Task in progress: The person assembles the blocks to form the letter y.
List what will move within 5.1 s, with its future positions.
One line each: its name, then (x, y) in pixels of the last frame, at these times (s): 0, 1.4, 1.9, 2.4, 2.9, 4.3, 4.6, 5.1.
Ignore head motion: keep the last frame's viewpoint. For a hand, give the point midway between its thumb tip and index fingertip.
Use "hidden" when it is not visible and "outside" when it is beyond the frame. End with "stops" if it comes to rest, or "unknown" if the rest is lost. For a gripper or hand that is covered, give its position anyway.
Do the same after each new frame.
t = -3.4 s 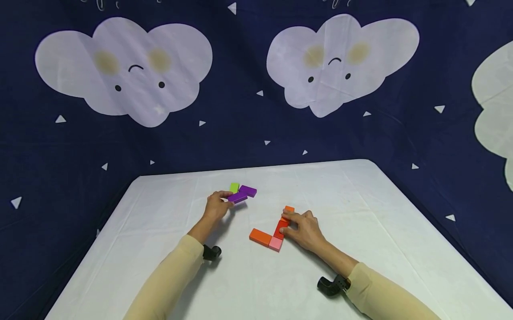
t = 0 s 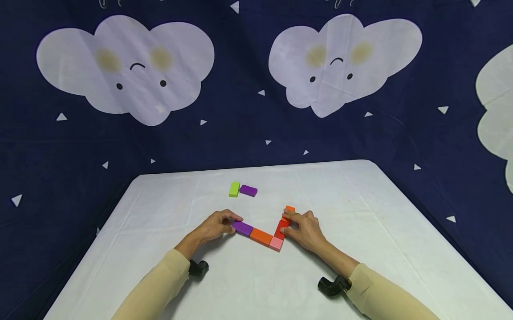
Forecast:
left hand: (238, 226) (238, 227) (237, 224) (235, 206) (231, 193) (235, 188) stops

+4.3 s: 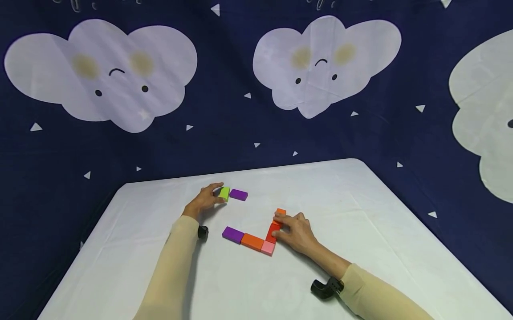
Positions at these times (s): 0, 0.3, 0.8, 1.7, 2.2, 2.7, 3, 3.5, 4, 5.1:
lime green rectangular block: (224, 194) (225, 193) (223, 194) (216, 197) (220, 198) (230, 214) (235, 224) (247, 246) (258, 264) (259, 270)
left hand: (224, 192) (227, 192) (225, 195) (219, 197) (224, 200) (234, 214) (239, 224) (253, 247) (262, 266) (264, 272)

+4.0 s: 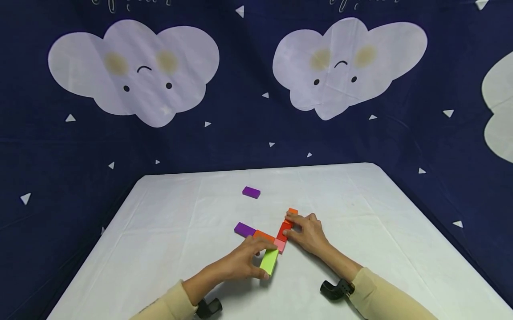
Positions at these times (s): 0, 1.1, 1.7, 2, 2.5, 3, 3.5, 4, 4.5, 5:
left hand: (274, 263) (275, 270) (270, 265) (270, 268) (272, 264) (273, 264) (274, 262) (273, 250) (257, 201) (249, 189)

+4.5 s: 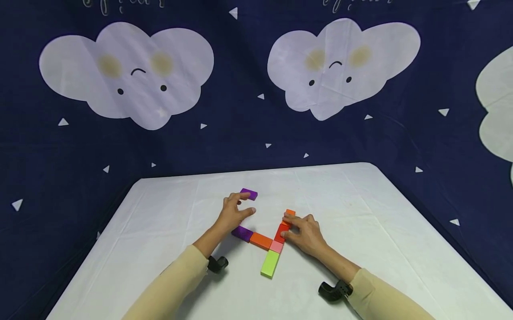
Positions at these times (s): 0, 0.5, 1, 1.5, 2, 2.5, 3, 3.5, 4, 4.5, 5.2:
purple rectangular block: (249, 194) (249, 194) (249, 194) (250, 193) (249, 196) (238, 197) (237, 191) (242, 201) (247, 215) (250, 234) (253, 272)
left hand: (253, 203) (246, 191) (244, 193) (251, 193) (250, 196) (239, 197) (236, 192) (242, 201) (247, 215) (249, 234) (253, 272)

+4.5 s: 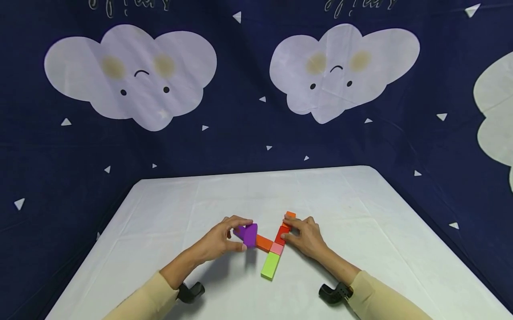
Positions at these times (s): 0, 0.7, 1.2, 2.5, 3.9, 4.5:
purple rectangular block: (251, 236) (254, 273) (254, 289) (260, 290) stops
left hand: (250, 235) (255, 273) (255, 290) (259, 290) (244, 251) unknown

